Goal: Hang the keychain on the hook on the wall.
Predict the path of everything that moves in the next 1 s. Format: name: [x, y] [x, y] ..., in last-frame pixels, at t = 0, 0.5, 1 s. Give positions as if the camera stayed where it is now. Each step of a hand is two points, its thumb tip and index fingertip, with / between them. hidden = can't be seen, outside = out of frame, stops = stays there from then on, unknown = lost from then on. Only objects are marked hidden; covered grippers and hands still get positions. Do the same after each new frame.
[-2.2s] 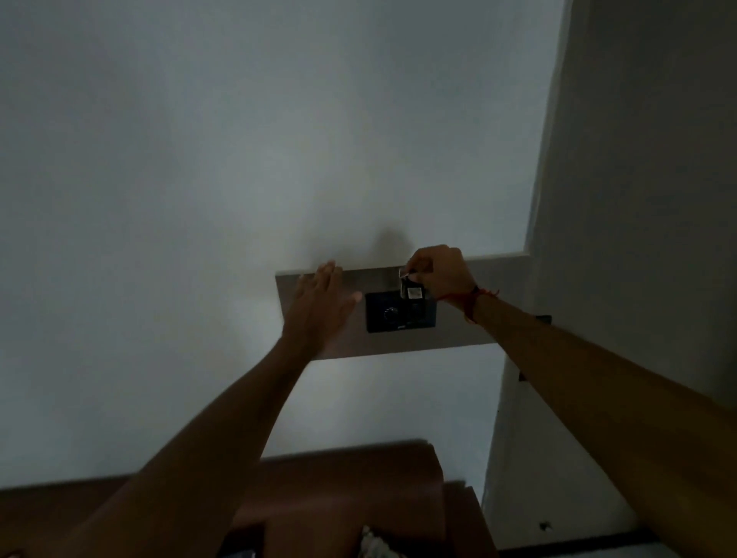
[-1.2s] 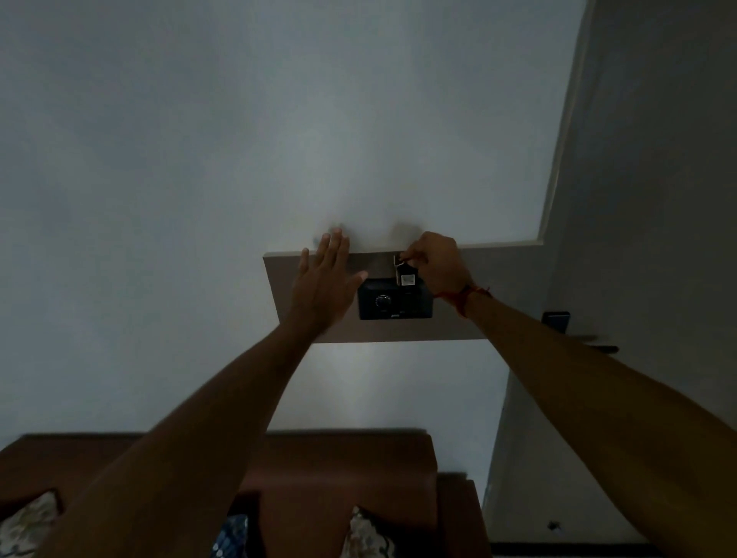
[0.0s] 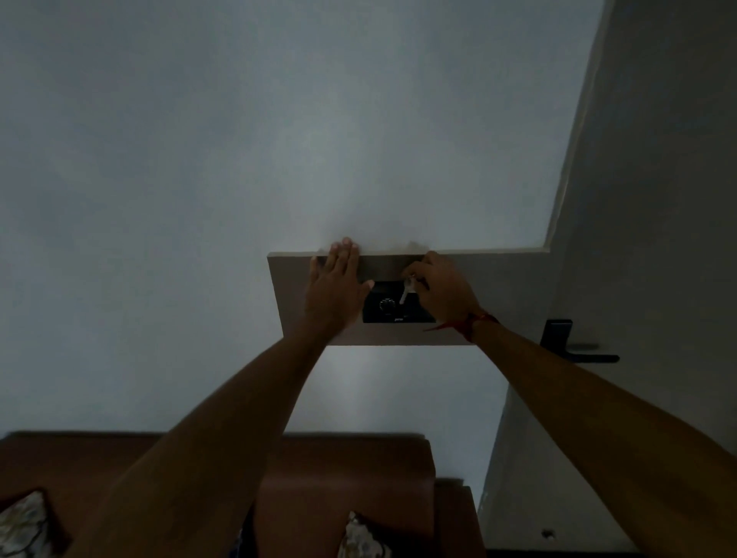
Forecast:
left hand: [371, 281]/[352, 245] [365, 298]/[344, 259] [368, 285]/[347, 245]

